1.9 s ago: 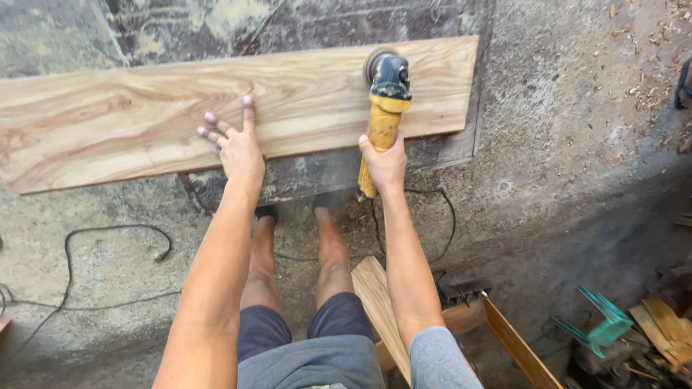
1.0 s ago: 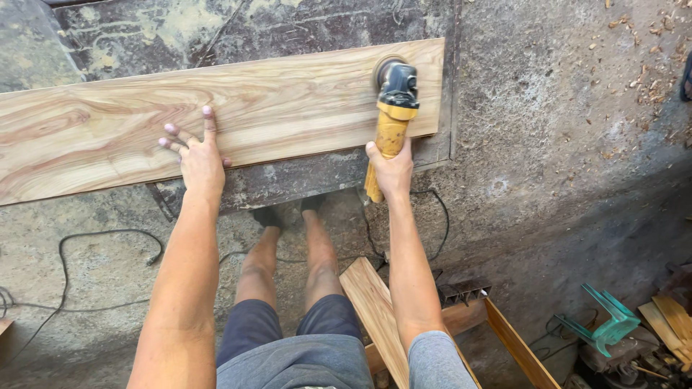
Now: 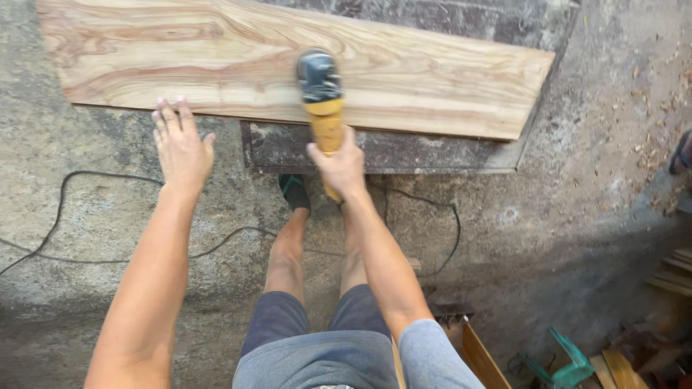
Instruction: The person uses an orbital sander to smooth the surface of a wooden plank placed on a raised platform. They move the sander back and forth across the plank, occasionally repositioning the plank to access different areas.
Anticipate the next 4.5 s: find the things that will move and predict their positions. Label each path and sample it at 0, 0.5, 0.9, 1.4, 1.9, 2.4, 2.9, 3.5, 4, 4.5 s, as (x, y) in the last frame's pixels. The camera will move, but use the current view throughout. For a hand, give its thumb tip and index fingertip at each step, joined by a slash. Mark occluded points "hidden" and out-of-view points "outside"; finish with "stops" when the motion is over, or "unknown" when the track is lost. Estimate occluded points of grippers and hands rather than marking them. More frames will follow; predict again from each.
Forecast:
yellow and black power sander: (324, 113) (373, 129) (419, 139) (452, 136) (446, 126) (484, 138) (526, 148) (533, 162) (511, 156) (363, 140)
left hand: (215, 136)/(179, 98) (205, 146)/(190, 108) (222, 143)/(201, 108) (333, 147)/(333, 111) (332, 152)/(331, 117) (332, 154)/(329, 121) (334, 154)/(333, 120) (328, 151)/(325, 119) (360, 144)/(355, 107) (369, 166)/(345, 143)
right hand: (311, 146)/(335, 128) (356, 161)/(375, 148) (394, 166)/(415, 154) (434, 165)/(452, 151) (439, 159)/(454, 144) (470, 163)/(483, 151) (509, 171)/(519, 164) (520, 183)/(530, 173) (494, 181)/(506, 172) (353, 170)/(368, 159)

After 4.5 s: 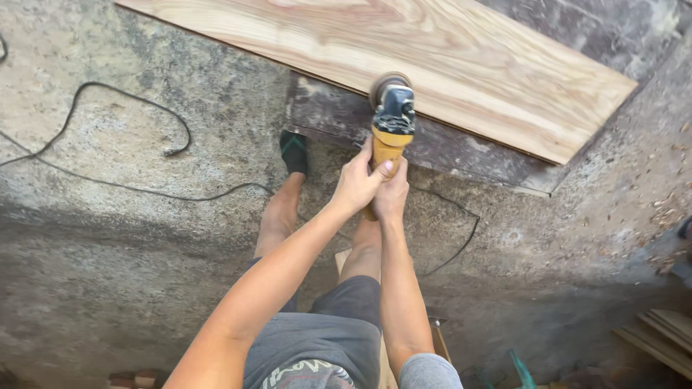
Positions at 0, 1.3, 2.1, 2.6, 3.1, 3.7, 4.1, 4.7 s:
yellow and black power sander: (391, 134) (406, 135) (378, 110) (499, 155) (559, 179) (569, 169) (621, 178) (388, 81)
left hand: (393, 163)/(373, 132) (392, 161)/(382, 128) (308, 133)/(291, 101) (418, 125)/(413, 72) (412, 129)/(422, 65) (407, 138)/(423, 70) (430, 128)/(449, 65) (299, 100)/(274, 51)
right hand: (373, 162)/(391, 154) (376, 162)/(395, 155) (359, 145)/(386, 131) (473, 179)/(488, 171) (536, 199)/(549, 192) (551, 196)/(563, 185) (585, 192)/(591, 187) (357, 117)/(386, 105)

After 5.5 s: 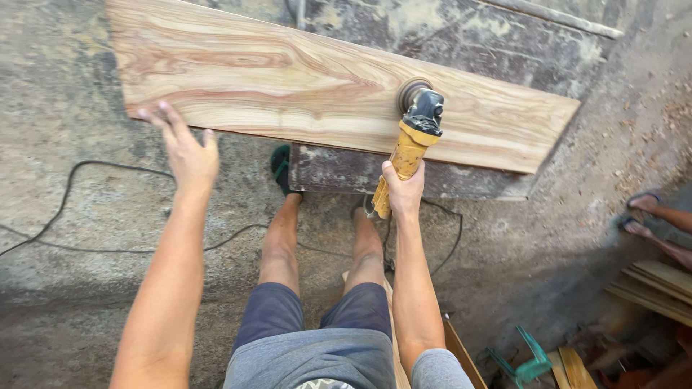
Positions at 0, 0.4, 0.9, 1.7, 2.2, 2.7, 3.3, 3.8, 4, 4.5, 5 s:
yellow and black power sander: (414, 137) (311, 112) (474, 139) (611, 259) (578, 291) (564, 301) (545, 288) (538, 220) (518, 189) (494, 157) (528, 173)
long wooden plank: (330, 92) (330, 92) (330, 92) (354, 97) (335, 141) (382, 143) (368, 135) stops
left hand: (211, 130)/(159, 99) (234, 171)/(195, 142) (333, 206)/(316, 173) (433, 114)/(450, 68) (417, 166)/(412, 143) (463, 209)/(466, 203) (420, 195)/(434, 181) (434, 167)/(442, 125) (427, 173)/(436, 122) (421, 171)/(404, 123) (425, 175)/(403, 124)
right hand: (386, 163)/(403, 155) (300, 149)/(323, 129) (455, 171)/(472, 157) (590, 265)/(596, 257) (561, 296)/(564, 286) (549, 306)/(549, 295) (529, 295)/(526, 287) (516, 233)/(525, 223) (499, 209)/(513, 200) (483, 185)/(494, 172) (515, 195)/(525, 186)

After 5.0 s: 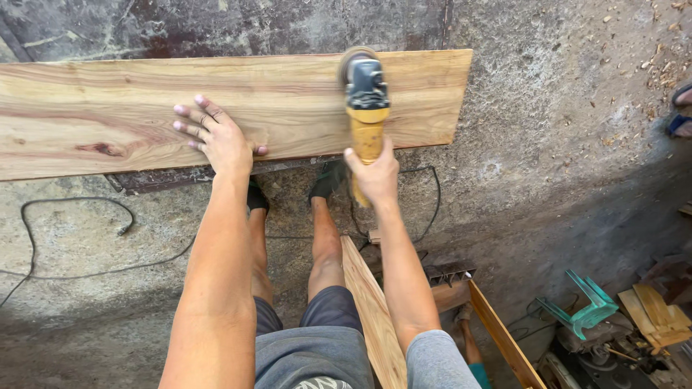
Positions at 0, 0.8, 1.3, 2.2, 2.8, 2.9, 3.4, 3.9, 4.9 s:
yellow and black power sander: (367, 117) (436, 114) (416, 109) (315, 114) (417, 122) (420, 121) (439, 127) (382, 124) (283, 146)
left hand: (268, 147)/(195, 99) (261, 150)/(185, 102) (260, 152)/(182, 103) (258, 147)/(182, 97) (258, 144)/(183, 95) (257, 146)/(182, 97) (259, 145)/(184, 97) (268, 158)/(197, 111) (293, 176)/(276, 148)
right hand: (348, 150)/(375, 134) (411, 141)/(433, 130) (399, 144)/(421, 131) (307, 152)/(332, 130) (391, 149)/(412, 139) (392, 148)/(413, 137) (413, 153)/(432, 142) (368, 158)/(392, 140) (277, 182)/(299, 163)

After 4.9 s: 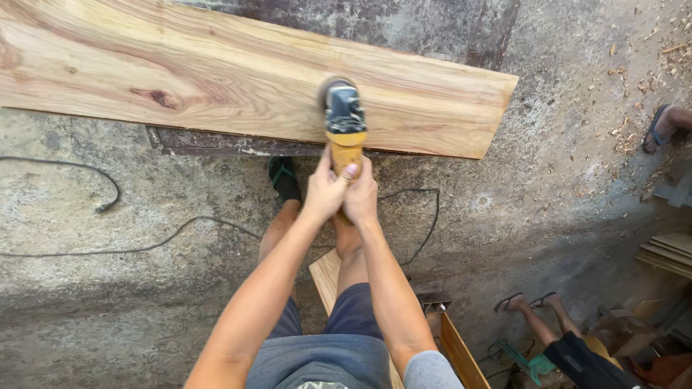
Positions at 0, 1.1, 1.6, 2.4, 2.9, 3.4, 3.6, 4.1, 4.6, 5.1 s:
yellow and black power sander: (345, 137) (434, 153) (411, 167) (399, 167) (320, 177) (360, 186) (312, 190) (417, 192) (429, 190) (443, 189)
left hand: (357, 165)/(334, 139) (440, 181)/(414, 149) (421, 191)/(394, 164) (402, 195)/(378, 164) (332, 205)/(304, 181) (363, 215)/(339, 186) (331, 213)/(315, 192) (424, 220)/(398, 191) (448, 217)/(419, 190) (460, 216)/(433, 187)
right hand: (332, 172)/(353, 157) (415, 182)/(431, 170) (401, 198)/(416, 180) (381, 199)/(396, 180) (314, 213)/(333, 187) (345, 217)/(361, 199) (317, 224)/(332, 197) (402, 222)/(422, 205) (417, 220)/(435, 202) (427, 217)/(445, 201)

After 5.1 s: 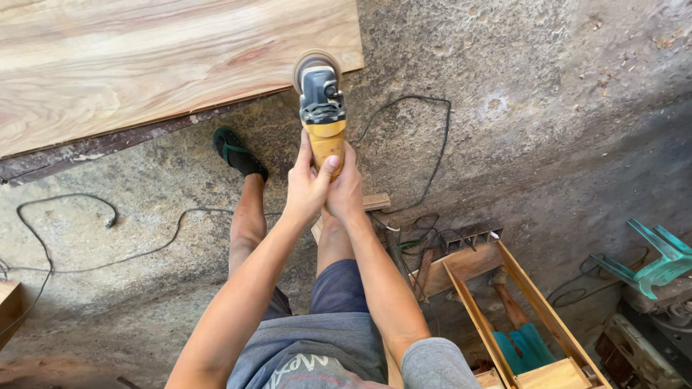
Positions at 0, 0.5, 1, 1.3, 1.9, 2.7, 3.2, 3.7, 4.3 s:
yellow and black power sander: (323, 123) (315, 119) (279, 122) (146, 150) (347, 88) (326, 107) (302, 86) (350, 106) (271, 111)
left hand: (340, 156)/(308, 123) (330, 151)/(299, 118) (291, 154)/(264, 126) (176, 173)/(168, 152) (356, 124)/(323, 89) (344, 137)/(310, 107) (324, 123)/(290, 94) (360, 144)/(328, 111) (285, 141)/(257, 114)
right hand: (315, 164)/(343, 137) (307, 162)/(333, 134) (275, 165)/(298, 135) (177, 186)/(186, 150) (332, 133)/(356, 111) (319, 149)/(346, 123) (304, 134)/(326, 105) (334, 151)/(363, 128) (267, 163)/(292, 124)

